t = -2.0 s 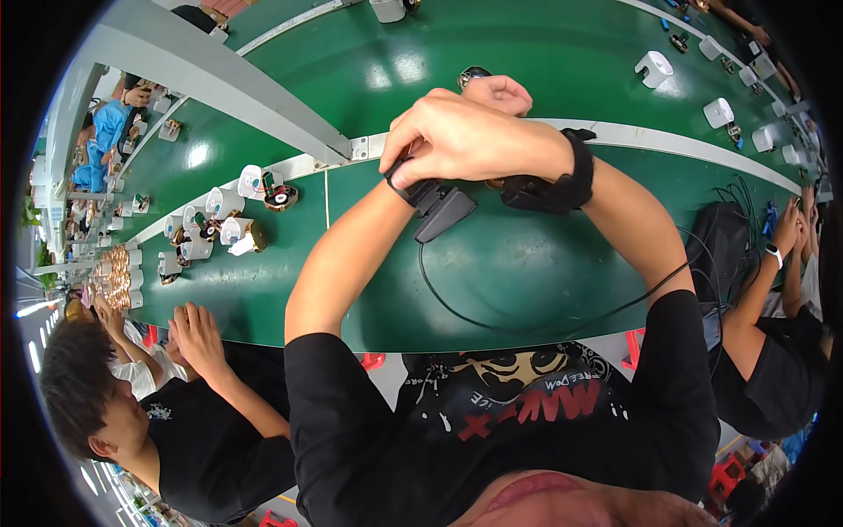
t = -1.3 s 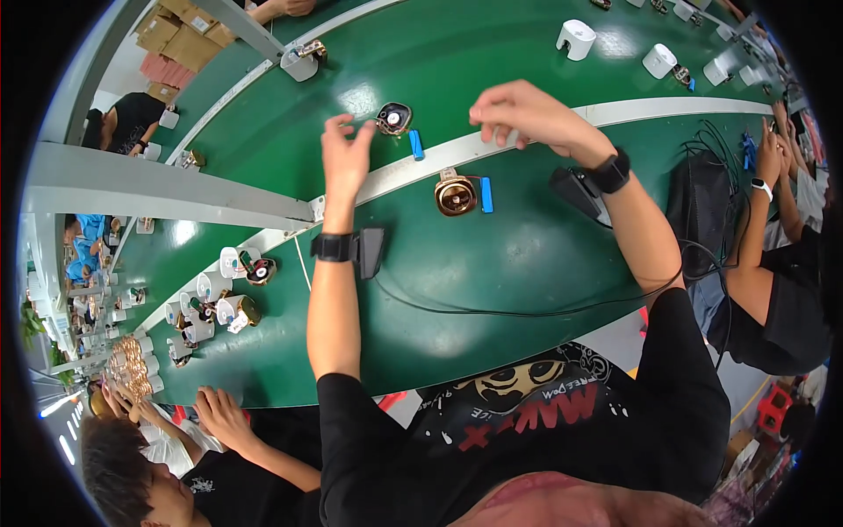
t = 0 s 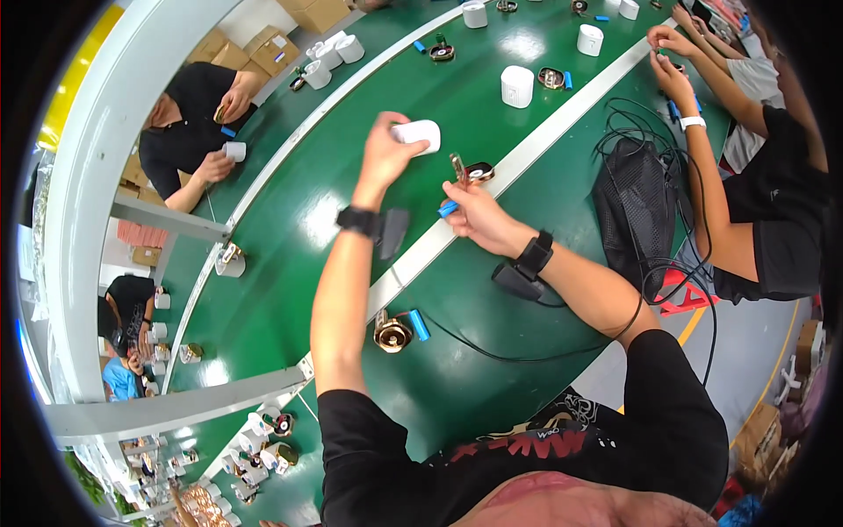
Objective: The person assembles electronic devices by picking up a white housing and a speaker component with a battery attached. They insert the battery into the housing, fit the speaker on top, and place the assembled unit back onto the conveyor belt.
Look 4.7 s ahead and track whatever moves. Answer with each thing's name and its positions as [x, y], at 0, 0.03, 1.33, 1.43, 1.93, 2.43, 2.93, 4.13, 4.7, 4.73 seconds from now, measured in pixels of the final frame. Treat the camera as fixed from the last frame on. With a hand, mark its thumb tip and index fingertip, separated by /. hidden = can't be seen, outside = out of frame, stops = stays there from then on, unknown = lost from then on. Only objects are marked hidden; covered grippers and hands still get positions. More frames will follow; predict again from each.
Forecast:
white plastic housing: [416, 136] [410, 141] [382, 255] [382, 253] [387, 256] [390, 256] [395, 249] [400, 257] [319, 249] [315, 254]
gold speaker with blue battery: [474, 173] [476, 171] [394, 231] [395, 252] [400, 255] [387, 278] [367, 267] [360, 269] [288, 268] [284, 274]
left hand: [424, 148]/[406, 121] [417, 156]/[398, 130] [392, 276]/[371, 234] [392, 276]/[372, 233] [399, 279]/[378, 236] [399, 279]/[380, 237] [400, 281]/[384, 242] [396, 283]/[381, 245] [323, 276]/[304, 257] [319, 283]/[300, 262]
right hand: [445, 184]/[447, 194] [444, 183]/[447, 193] [384, 220]/[380, 219] [382, 219]/[377, 219] [398, 223]/[388, 221] [397, 238]/[389, 235] [399, 243]/[392, 239] [402, 253]/[379, 242] [431, 327]/[415, 312] [431, 322]/[415, 306]

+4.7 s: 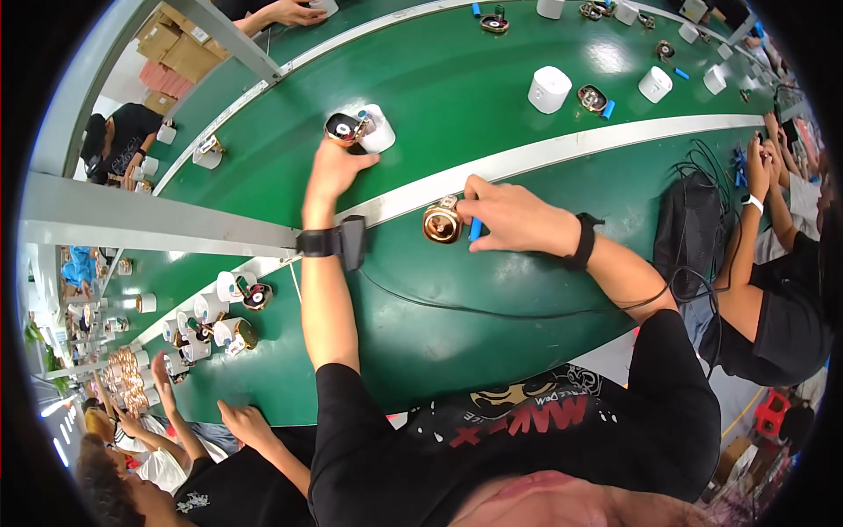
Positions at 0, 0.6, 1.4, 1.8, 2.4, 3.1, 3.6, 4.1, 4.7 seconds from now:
white plastic housing: [374, 129] [300, 173] stops
gold speaker with blue battery: [342, 129] [271, 184] stops
white plastic housing: [549, 88] [549, 88] [465, 164] [446, 168] [445, 175] [383, 132] [348, 151] stops
gold speaker with blue battery: [443, 223] [495, 170] [557, 92] [485, 179] [457, 218] [422, 151] [375, 174] stops
white plastic housing: [655, 84] [655, 84] [655, 84] [655, 84] [655, 84] [655, 84] [655, 84] [655, 84] [595, 91]
gold speaker with blue battery: [591, 97] [591, 97] [591, 97] [591, 97] [591, 97] [591, 97] [516, 118] [549, 88] [631, 80]
left hand: [374, 154]/[363, 126] [544, 97]/[534, 55] [482, 189]/[448, 138] [464, 176]/[432, 144] [456, 174]/[442, 146] [401, 141]/[375, 115] [346, 168]/[302, 123] [490, 160]/[482, 121] [578, 101]/[549, 71]
right hand: [483, 238]/[476, 216] [495, 147]/[484, 150] [506, 113]/[499, 101] [491, 147]/[489, 135] [483, 177]/[468, 157] [526, 123]/[521, 105] [527, 129]/[546, 117] [556, 84]/[540, 83] [625, 81]/[616, 76]

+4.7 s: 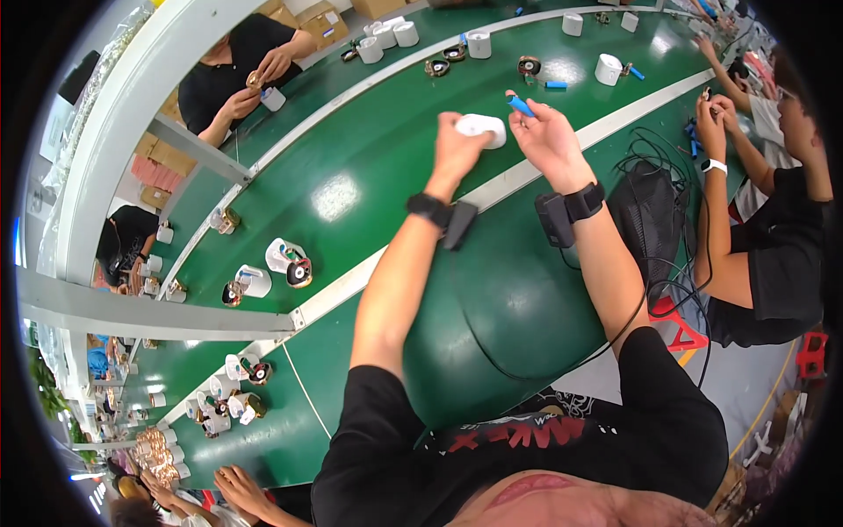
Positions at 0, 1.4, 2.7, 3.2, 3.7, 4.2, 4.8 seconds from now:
white plastic housing: [482, 130] [394, 221] [396, 217] [327, 217] [319, 225] [314, 230] [289, 257]
gold speaker with blue battery: [518, 103] [454, 178] [431, 194] [349, 193] [325, 200] [317, 205] [282, 233]
gold speaker with blue battery: [529, 66] [529, 66] [529, 66] [529, 66] [529, 66] [480, 118] [494, 117]
left hand: [492, 139]/[462, 119] [425, 232]/[390, 200] [423, 231]/[388, 200] [359, 220]/[320, 209] [347, 221]/[293, 218] [341, 223]/[285, 221] [373, 211]/[344, 200]
right hand: [526, 101]/[518, 100] [433, 202]/[433, 193] [426, 235]/[411, 209] [467, 172]/[462, 169] [501, 132]/[496, 106] [513, 135]/[512, 130] [518, 125]/[514, 120]

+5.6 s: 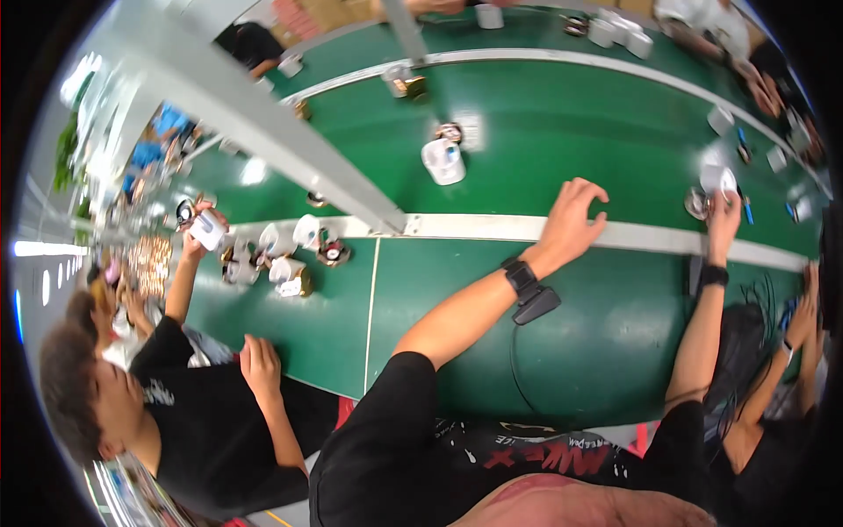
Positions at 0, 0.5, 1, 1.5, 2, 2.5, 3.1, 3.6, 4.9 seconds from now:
white plastic housing: [718, 180] [574, 188] [524, 164] [575, 199] [580, 219] [574, 220] [576, 211] [567, 198] [459, 154]
gold speaker with blue battery: [697, 203] [559, 229] [648, 185] [651, 184] [644, 180] [634, 194] [577, 232] [562, 213] [455, 160]
gold speaker with blue battery: [709, 191] [709, 191] [709, 191] [709, 191] [709, 191] [709, 191] [709, 191] [709, 191] [644, 196]
left hand: [596, 216]/[596, 200] [587, 204]/[573, 171] [548, 180]/[525, 150] [568, 221]/[569, 176] [581, 245]/[587, 201] [577, 244]/[591, 201] [582, 242]/[590, 191] [574, 234]/[581, 183] [481, 160]/[432, 141]
right hand: [715, 189]/[717, 188] [610, 198]/[601, 196] [659, 179]/[651, 173] [631, 188]/[624, 177] [609, 198]/[608, 193] [605, 212]/[601, 200] [613, 218]/[594, 197] [621, 205]/[611, 170] [628, 201]/[619, 201]

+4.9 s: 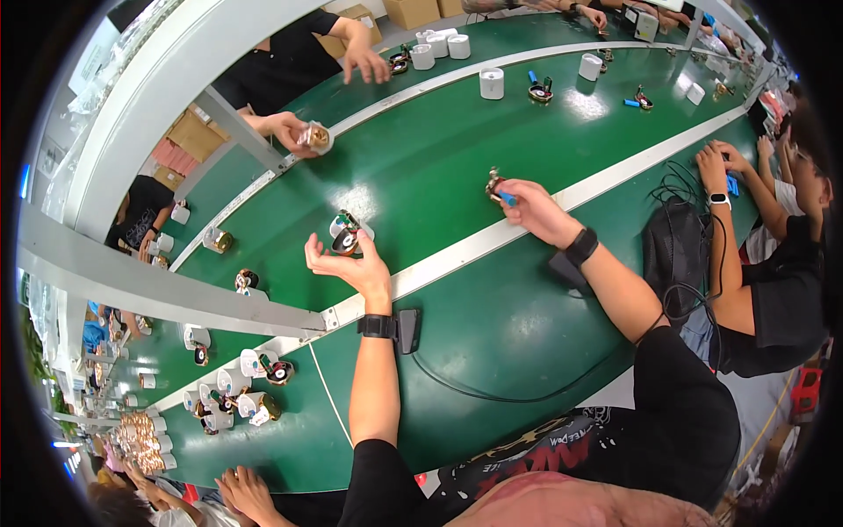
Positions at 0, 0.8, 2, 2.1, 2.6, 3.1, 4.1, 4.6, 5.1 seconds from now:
white plastic housing: [350, 231] [292, 275] stops
gold speaker with blue battery: [345, 240] [285, 278] stops
gold speaker with blue battery: [497, 186] [474, 197] [472, 216] [473, 213] [470, 214] [463, 218] [467, 220] [465, 225] [462, 225]
left hand: [359, 231]/[312, 236] [446, 246]/[443, 236] [445, 241]/[439, 235] [446, 241]/[439, 235] [440, 240]/[437, 233] [436, 243]/[432, 237] [450, 251]/[439, 211] [436, 245]/[434, 229] [435, 243]/[434, 230]
right hand: [502, 193]/[495, 198] [500, 195]/[498, 192] [503, 191]/[498, 196] [505, 190]/[499, 195] [499, 198]/[496, 204] [492, 206]/[497, 211] [485, 214]/[487, 210] stops

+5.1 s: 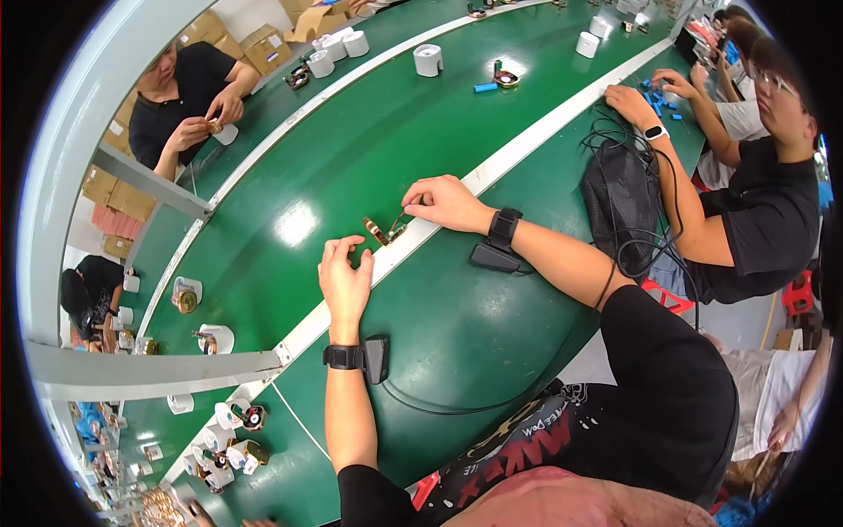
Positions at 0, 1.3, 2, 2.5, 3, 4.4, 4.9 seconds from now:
gold speaker with blue battery: [378, 232] [385, 258] [392, 263] [403, 277] stops
gold speaker with blue battery: [506, 79] [506, 79] [478, 94] [450, 130] [381, 245] [374, 272] [372, 274]
left hand: [365, 253]/[360, 240] [362, 263]/[371, 246] [365, 252]/[374, 244] [370, 252]/[373, 244] [378, 245]/[374, 229] [402, 255]/[393, 244] [409, 262]/[396, 250]
right hand: [409, 211]/[408, 206] [402, 215]/[402, 214] [470, 125]/[471, 98] [463, 141]/[465, 135] [423, 238]/[426, 232] [423, 225]/[432, 220] [423, 225]/[432, 222]

